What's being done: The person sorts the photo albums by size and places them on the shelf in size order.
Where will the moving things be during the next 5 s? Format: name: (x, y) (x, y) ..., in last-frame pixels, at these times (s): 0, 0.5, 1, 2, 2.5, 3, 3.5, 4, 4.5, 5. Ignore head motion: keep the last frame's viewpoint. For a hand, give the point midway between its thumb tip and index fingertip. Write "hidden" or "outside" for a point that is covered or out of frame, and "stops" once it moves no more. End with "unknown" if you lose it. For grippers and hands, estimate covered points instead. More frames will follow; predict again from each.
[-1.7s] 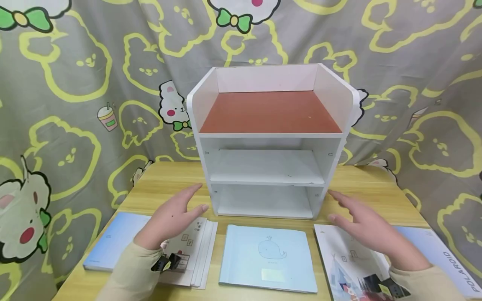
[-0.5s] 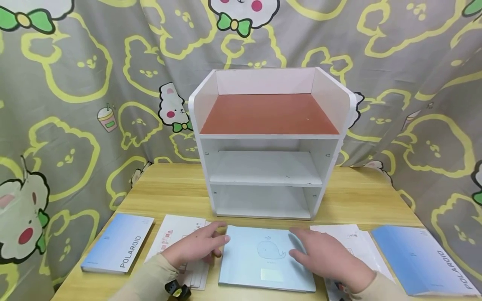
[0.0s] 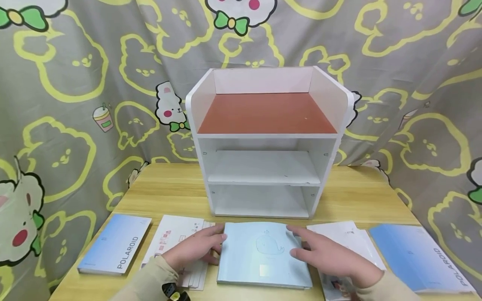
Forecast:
light blue whale photo album: (264, 254) (258, 240) (262, 234) (272, 182) (275, 148) (273, 142) (274, 135) (275, 125) (275, 120) (274, 116)
left hand: (225, 233) (223, 226) (228, 228) (215, 176) (219, 144) (214, 136) (218, 134) (232, 157) (240, 159) (242, 151)
right hand: (289, 239) (298, 226) (300, 225) (328, 169) (332, 138) (334, 158) (260, 188) (281, 163) (315, 157) (309, 151)

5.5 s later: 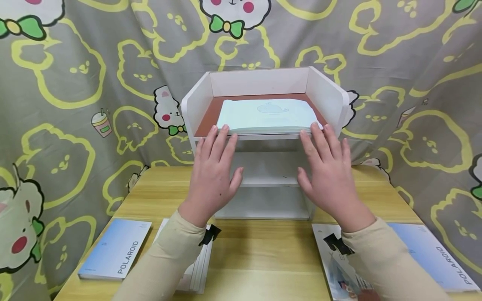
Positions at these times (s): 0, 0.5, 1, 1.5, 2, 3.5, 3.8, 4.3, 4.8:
white album with room illustration: (197, 268) (197, 268) (197, 268) (197, 268) (185, 252) (250, 252) (261, 253) stops
left hand: (239, 152) (234, 164) (225, 192) (191, 211) (182, 246) (246, 244) (257, 243) (238, 222) (243, 239)
right hand: (304, 151) (305, 162) (287, 207) (277, 229) (277, 254) (276, 247) (276, 246) (285, 231) (289, 229)

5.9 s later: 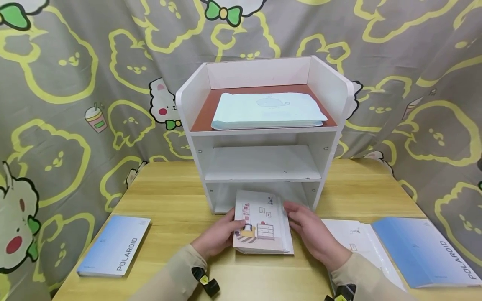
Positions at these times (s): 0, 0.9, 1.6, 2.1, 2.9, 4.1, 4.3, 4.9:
white album with room illustration: (261, 222) (261, 212) (258, 203) (258, 202) (257, 194) stops
blue gradient Polaroid album: (115, 245) (115, 245) (115, 245) (115, 245) (115, 245) (115, 245) (121, 244) (135, 242)
left hand: (245, 214) (247, 217) (242, 213) (250, 241) (251, 223) (156, 224) unknown
right hand: (288, 210) (251, 260) (259, 239) (269, 239) (270, 227) (273, 235) stops

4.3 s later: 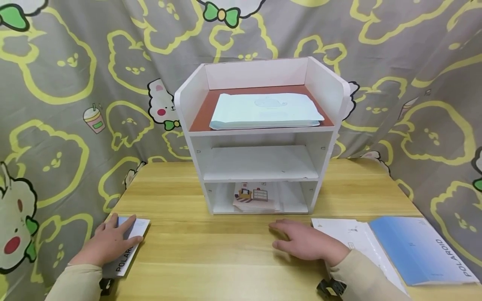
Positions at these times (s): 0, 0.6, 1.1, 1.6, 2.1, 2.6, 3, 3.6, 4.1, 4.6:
blue gradient Polaroid album: (118, 244) (134, 242) (171, 238) (217, 247) (253, 247) (254, 245) (253, 244) (255, 244) (255, 239) (256, 233)

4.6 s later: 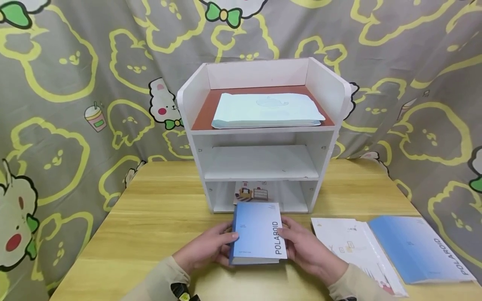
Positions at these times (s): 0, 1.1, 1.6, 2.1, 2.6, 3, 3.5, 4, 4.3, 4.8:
blue gradient Polaroid album: (258, 232) (241, 198) (230, 179) (229, 179) (230, 167) (230, 160) (231, 158) stops
left hand: (237, 228) (219, 197) (207, 181) (207, 181) (204, 185) (201, 186) (211, 193) (216, 196) (217, 195) (221, 197)
right hand: (276, 225) (264, 195) (259, 189) (246, 228) (240, 205) (238, 194) (248, 195) (244, 196) stops

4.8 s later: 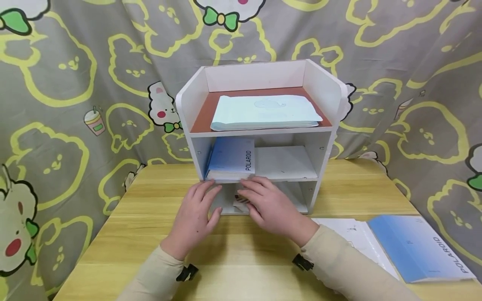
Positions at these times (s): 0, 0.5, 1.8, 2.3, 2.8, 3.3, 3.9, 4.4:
white album with tent illustration: (358, 247) (358, 247) (349, 256) (342, 255) (297, 255) (273, 254) stops
left hand: (220, 199) (231, 206) (243, 227) (244, 229) (244, 231) stops
right hand: (244, 199) (276, 216) (338, 242) (328, 241) (286, 240) (261, 239) (280, 224) (310, 217)

